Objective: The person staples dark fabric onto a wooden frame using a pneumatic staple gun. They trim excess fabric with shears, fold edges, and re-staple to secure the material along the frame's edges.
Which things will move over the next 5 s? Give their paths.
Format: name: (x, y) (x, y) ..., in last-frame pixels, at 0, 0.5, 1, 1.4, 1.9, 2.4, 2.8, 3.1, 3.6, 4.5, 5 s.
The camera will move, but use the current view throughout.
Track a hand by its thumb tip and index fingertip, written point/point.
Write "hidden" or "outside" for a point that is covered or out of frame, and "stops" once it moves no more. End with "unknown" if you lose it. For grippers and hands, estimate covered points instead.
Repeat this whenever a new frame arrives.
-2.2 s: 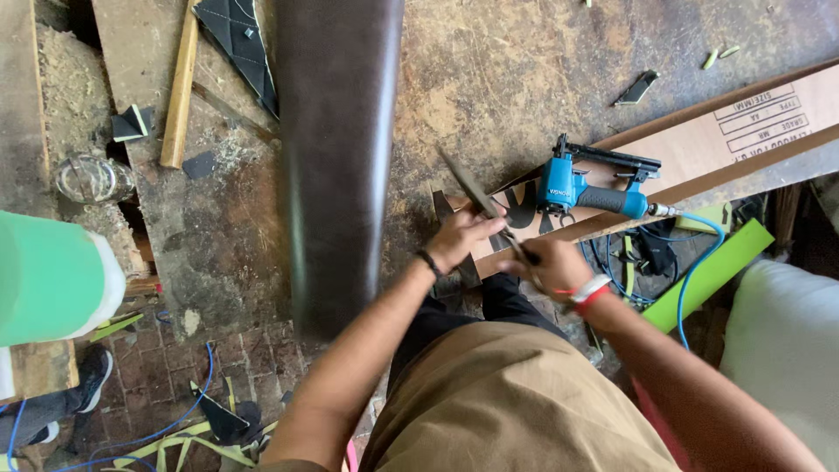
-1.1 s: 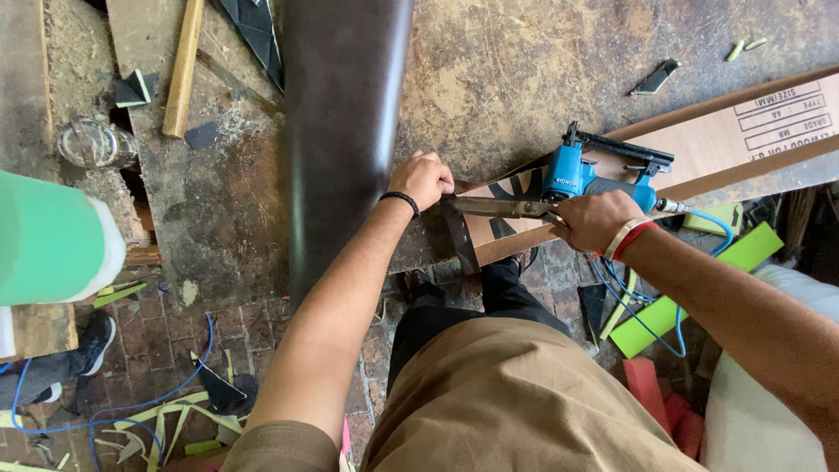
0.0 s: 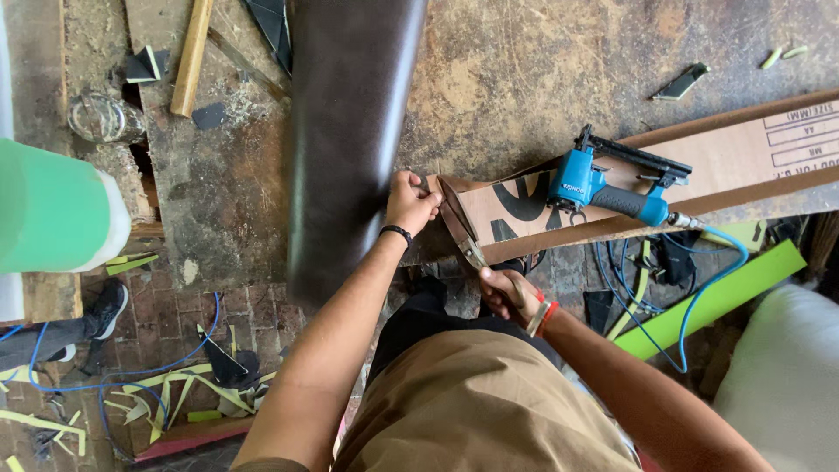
large metal shears: (468, 245) (473, 233) (550, 234) (556, 219) (533, 198) (539, 207) (531, 293) (493, 305) (486, 310) (539, 289) (652, 264)
long plywood panel covered in dark fabric: (697, 163) (722, 155) (727, 140) (724, 125) (709, 121) (712, 127) (720, 144) (721, 154) (717, 170) (758, 166) (807, 175)
left hand: (439, 193)/(420, 179) (448, 191)/(429, 178) (432, 216)/(419, 209) (466, 236)/(458, 235) (465, 232)/(463, 234) (459, 232)/(453, 236) (447, 244)/(446, 250) (452, 252)/(452, 256) (456, 254)/(454, 260) (358, 245)/(355, 225) (471, 211)/(452, 207)
right hand: (485, 271)/(496, 294) (474, 261)/(493, 282) (573, 265)/(600, 281) (598, 235)/(624, 229) (568, 207)/(602, 188) (567, 222)/(584, 218) (570, 322)/(575, 333) (510, 339)/(506, 354) (490, 338)/(503, 362) (552, 329)/(550, 354) (628, 313)/(629, 343)

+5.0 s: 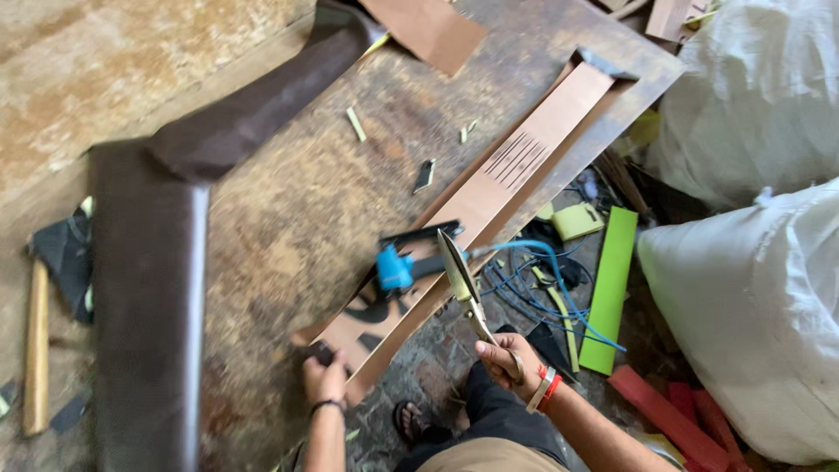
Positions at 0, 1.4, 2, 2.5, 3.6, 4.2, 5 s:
large metal shears: (469, 299) (664, 185) (670, 196) (664, 174) (677, 147) (653, 171) (586, 175)
blue pneumatic staple gun: (416, 260) (546, 98) (596, 77) stops
long plywood panel covered in dark fabric: (482, 199) (618, 88) (618, 88) (593, 114) (535, 173) (485, 211) (494, 203)
left hand: (344, 343)/(331, 350) (540, 120)/(545, 112) (592, 98)/(584, 89) (603, 157)/(602, 168) (624, 176)/(622, 181) (614, 213)/(610, 201) (588, 142)/(578, 148)
right hand: (479, 345)/(501, 367) (649, 225)/(661, 247) (697, 229)/(704, 248) (676, 197)/(682, 221) (687, 138)/(705, 165) (674, 194)/(683, 215) (568, 200)/(569, 221)

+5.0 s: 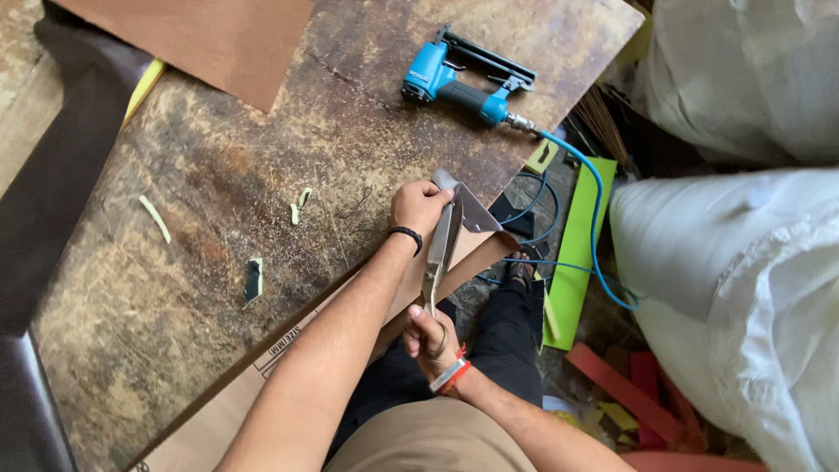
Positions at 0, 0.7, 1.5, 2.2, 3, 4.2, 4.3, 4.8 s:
large metal shears: (435, 266) (439, 266) (497, 214) (449, 211) (337, 101) stops
long plywood panel covered in dark fabric: (295, 351) (366, 329) (288, 358) (256, 382) (267, 381) (380, 308) (370, 317) (354, 319)
left hand: (455, 187)/(446, 193) (455, 191)/(449, 199) (447, 192)/(434, 209) (400, 207)/(396, 215) (312, 283)/(303, 272) (443, 220)/(454, 233) (449, 227)/(453, 237) (457, 224)/(454, 234)
right hand: (414, 303)/(418, 328) (423, 290)/(425, 316) (524, 220)/(538, 249) (482, 220)/(514, 226) (385, 155)/(397, 134) (438, 255)/(465, 231) (437, 258)/(461, 235) (446, 241)/(443, 258)

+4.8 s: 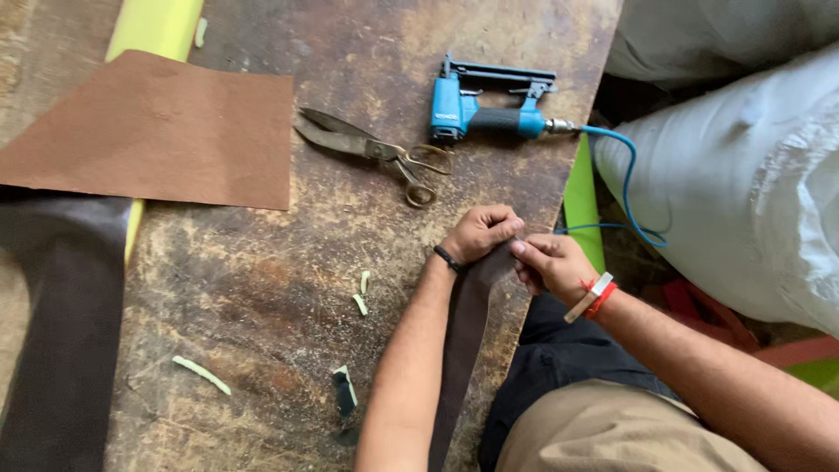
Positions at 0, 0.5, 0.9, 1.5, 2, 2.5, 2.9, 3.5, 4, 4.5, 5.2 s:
large metal shears: (375, 151) (375, 151) (375, 151) (375, 151) (375, 151) (375, 151) (375, 151) (375, 151) (375, 151) (291, 179) (215, 263)
blue pneumatic staple gun: (488, 105) (488, 105) (485, 92) (527, 228) (513, 233) (510, 229) (503, 115) (509, 95) stops
long plywood panel covered in dark fabric: (463, 361) (450, 385) (447, 357) (417, 434) (398, 454) (397, 455) (380, 466) (381, 442) (379, 422) (373, 435) (345, 247)
left hand: (520, 224)/(517, 234) (487, 233)/(475, 205) (471, 236)/(462, 198) (466, 237)/(455, 206) (460, 237)/(457, 202) (462, 237)/(455, 202) (445, 232)/(418, 220) (439, 207)/(418, 189) (387, 197)/(361, 200) (345, 181)/(334, 180) outside
right hand: (516, 244)/(519, 262) (479, 227)/(473, 237) (484, 147)/(492, 99) (541, 257)/(543, 248) (530, 261)/(533, 254) (529, 256)/(531, 250) (519, 149)/(508, 99) (471, 200)/(474, 199) (484, 189)/(487, 187) (473, 179)/(477, 177) (343, 263)/(335, 260)

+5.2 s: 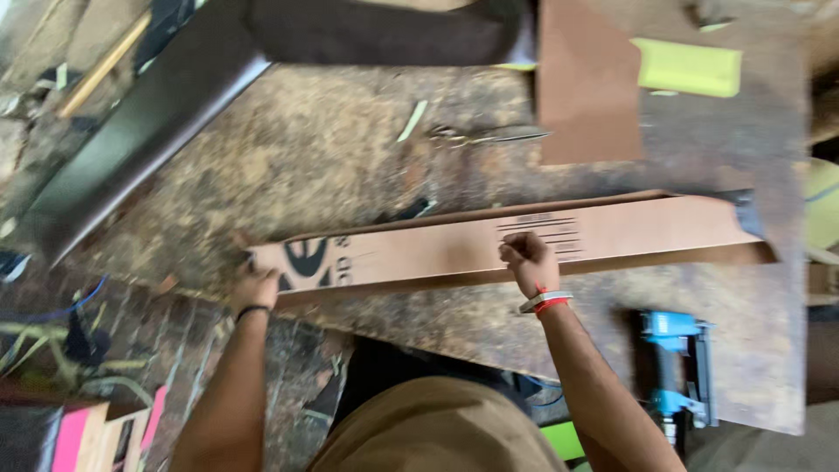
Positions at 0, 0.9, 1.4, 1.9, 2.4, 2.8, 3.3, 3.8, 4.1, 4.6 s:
blue pneumatic staple gun: (676, 367) (676, 367) (676, 367) (676, 367) (676, 367) (683, 375) (607, 343) (405, 310) (397, 309) (398, 308)
long plywood panel covered in dark fabric: (505, 245) (477, 273) (478, 281) (511, 268) (561, 276) (622, 267) (603, 271) (584, 279) stops
left hand: (282, 264)/(246, 255) (322, 276)/(341, 252) (335, 276)/(344, 265) (336, 275)/(347, 259) (340, 285)/(352, 264) (378, 278)/(391, 256) (395, 276)/(406, 253) (400, 279)/(416, 260) stops
right hand: (505, 246)/(505, 240) (329, 269)/(330, 261) (330, 277)/(336, 270) (340, 271)/(335, 278) (417, 299)/(420, 291) (631, 357)/(691, 361) (587, 348)/(627, 355) (401, 324)/(419, 331) (397, 329)/(408, 336) (400, 325)/(414, 334)

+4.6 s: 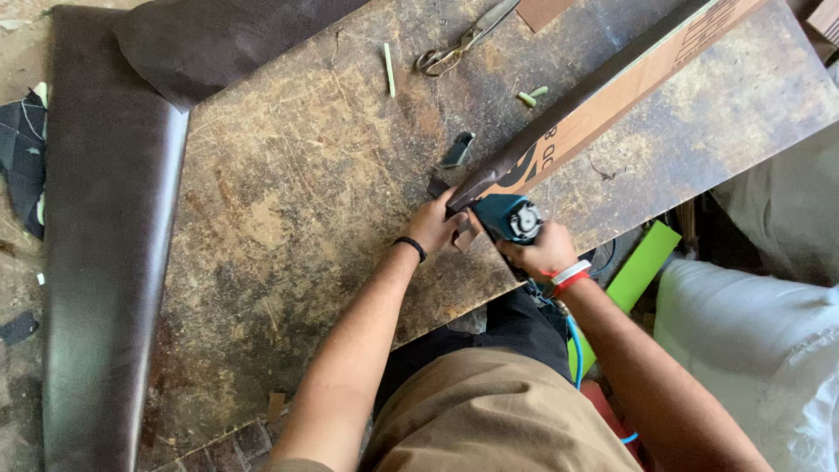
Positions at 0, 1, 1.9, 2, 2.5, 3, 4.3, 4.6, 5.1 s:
blue pneumatic staple gun: (507, 224) (672, 151) stops
long plywood panel covered in dark fabric: (649, 72) (653, 55) (502, 120) (485, 158) (487, 175) (447, 229) (508, 215) (494, 218) (464, 242)
left hand: (465, 214)/(463, 184) (450, 214)/(438, 186) (414, 203)/(424, 180) (409, 198)/(418, 182) (448, 226)/(438, 193) (447, 199)/(444, 194) (583, 147)/(575, 157) (577, 127)/(579, 100) (538, 148)/(533, 134)
right hand: (505, 246)/(519, 246) (639, 79)/(620, 57) outside/(573, 10) (558, 76)/(536, 86) (535, 191)/(530, 182) (585, 95)/(601, 54) (576, 149)/(572, 162) (562, 150)/(554, 160) (544, 126)/(533, 133)

